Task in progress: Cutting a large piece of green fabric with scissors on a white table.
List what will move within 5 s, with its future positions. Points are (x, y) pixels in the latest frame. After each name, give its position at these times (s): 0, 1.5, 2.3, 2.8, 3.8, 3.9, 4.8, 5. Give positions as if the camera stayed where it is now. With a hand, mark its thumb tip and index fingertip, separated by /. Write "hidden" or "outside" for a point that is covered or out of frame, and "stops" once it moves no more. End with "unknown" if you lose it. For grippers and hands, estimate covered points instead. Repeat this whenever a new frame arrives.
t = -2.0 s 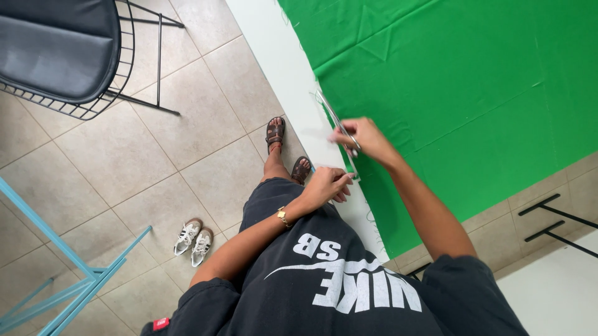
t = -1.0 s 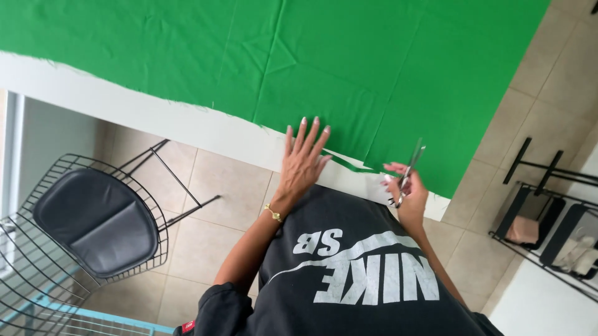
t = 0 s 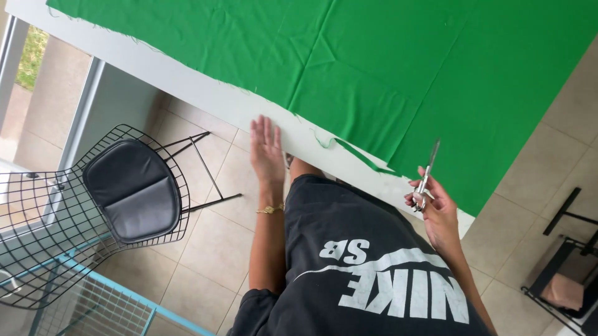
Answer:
metal scissors: (425, 179) (258, 99) (255, 92) (254, 90) (249, 87) (248, 87) (239, 85) (234, 83)
left hand: (254, 133)/(254, 121) (218, 77)/(225, 81) (219, 77)/(224, 82) (220, 80)/(224, 84) (219, 79)/(224, 82) (219, 79)/(224, 83) stops
right hand: (414, 195)/(422, 172) (259, 117)/(261, 111) (252, 108)/(256, 105) (253, 107)/(258, 104) (248, 104)/(253, 100) (247, 103)/(253, 100) (234, 100)/(241, 96) (232, 101)/(240, 96)

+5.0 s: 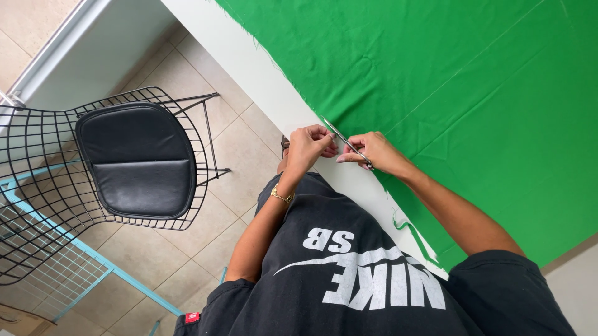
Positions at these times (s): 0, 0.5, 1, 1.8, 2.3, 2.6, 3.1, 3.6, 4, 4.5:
metal scissors: (348, 144) (343, 140) (340, 136) (336, 129) (332, 125) (327, 120) (323, 115) (320, 108) (318, 106) (313, 98)
right hand: (340, 162)/(347, 158) (334, 156)/(342, 154) (328, 153)/(338, 151) (323, 145)/(335, 144) (322, 141)/(332, 140) (316, 137)/(326, 135) (310, 131)/(320, 130) (306, 124)/(316, 123) (305, 122)/(315, 121) (300, 114)/(309, 114)

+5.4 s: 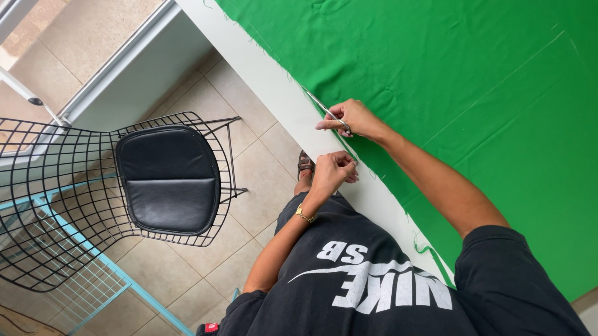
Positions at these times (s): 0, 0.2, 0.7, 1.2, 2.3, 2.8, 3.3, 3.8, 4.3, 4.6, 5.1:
metal scissors: (330, 113) (328, 111) (325, 107) (403, 132) (358, 146) (326, 114) (323, 110) (323, 109) (319, 104) stops
thin tapered green fabric strip: (345, 145) (344, 143) (343, 141) (321, 126) (327, 136) (322, 131) stops
left hand: (355, 166)/(356, 169) (355, 166)/(356, 169) (355, 166)/(356, 169) (311, 161)/(310, 165) (300, 111)/(298, 110) (302, 121)/(299, 117) (302, 119)/(298, 117) (301, 119)/(298, 117) (301, 120)/(298, 117) (302, 117)/(299, 111) (287, 77)/(287, 75)
right hand: (317, 129)/(326, 128) (316, 126)/(324, 126) (313, 122)/(322, 122) (389, 147)/(391, 139) (343, 161)/(347, 149) (315, 128)/(319, 125) (311, 124)/(316, 123) stops

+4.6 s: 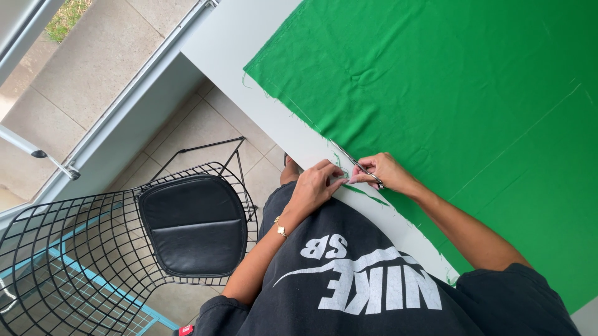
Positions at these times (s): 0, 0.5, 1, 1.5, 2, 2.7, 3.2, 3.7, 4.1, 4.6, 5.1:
metal scissors: (359, 165) (359, 165) (359, 164) (359, 162) (360, 163) (357, 159) (355, 159) (351, 156) (345, 150) (340, 145) (338, 141)
left hand: (344, 181)/(341, 175) (326, 144)/(327, 142) (326, 145)/(328, 144) (321, 144)/(323, 143) (325, 142)/(326, 142) (324, 146)/(327, 144) (322, 146)/(326, 145) (325, 148)/(328, 146) stops
right hand: (352, 184)/(358, 179) (353, 185)/(357, 180) (351, 180)/(354, 177) (351, 179)/(356, 176) (352, 181)/(358, 177) (350, 179)/(355, 174) (349, 179)/(354, 175) (345, 175)/(351, 171) (337, 169)/(343, 165) (332, 163)/(338, 159) (329, 159)/(337, 155)

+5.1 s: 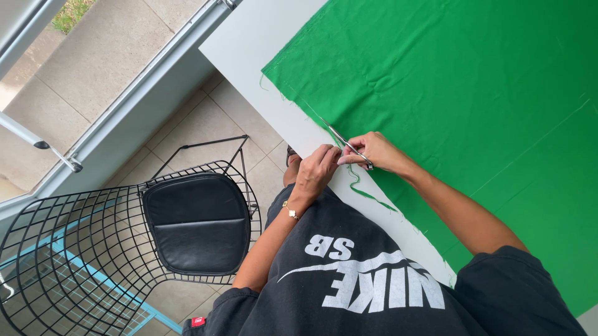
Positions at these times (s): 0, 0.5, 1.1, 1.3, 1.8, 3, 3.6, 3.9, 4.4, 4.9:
metal scissors: (350, 147) (346, 143) (341, 138) (339, 136) (334, 133) (324, 122) (316, 113) (314, 111) (308, 105) (302, 97)
green fabric strip with a wide end: (337, 143) (333, 139) (330, 136) (329, 135) (325, 133) (319, 125) (313, 118) (312, 117) (309, 114) (307, 113)
right hand: (340, 164)/(348, 160) (336, 161)/(345, 157) (331, 156)/(341, 154) (330, 154)/(340, 153) (323, 150)/(334, 148) (316, 141)/(324, 137) (306, 133)/(316, 129) (306, 131)/(315, 128) (299, 125)/(309, 121) (294, 118)/(304, 115)

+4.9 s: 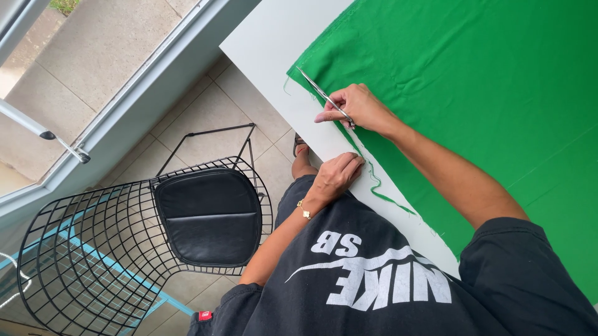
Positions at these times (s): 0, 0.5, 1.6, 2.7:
metal scissors: (329, 100) (322, 94) (471, 141) outside
thin tapered green fabric strip: (386, 199) (386, 199) (410, 211) (457, 294)
green fabric strip with a wide end: (331, 115) (333, 113) (383, 168) (484, 297)
left hand: (359, 162)/(359, 162) (358, 161)/(359, 161) (413, 222)/(414, 222) (467, 309)/(485, 321)
right hand: (319, 123)/(330, 118) (312, 116)/(325, 113) (458, 151)/(444, 147) outside/(462, 335)

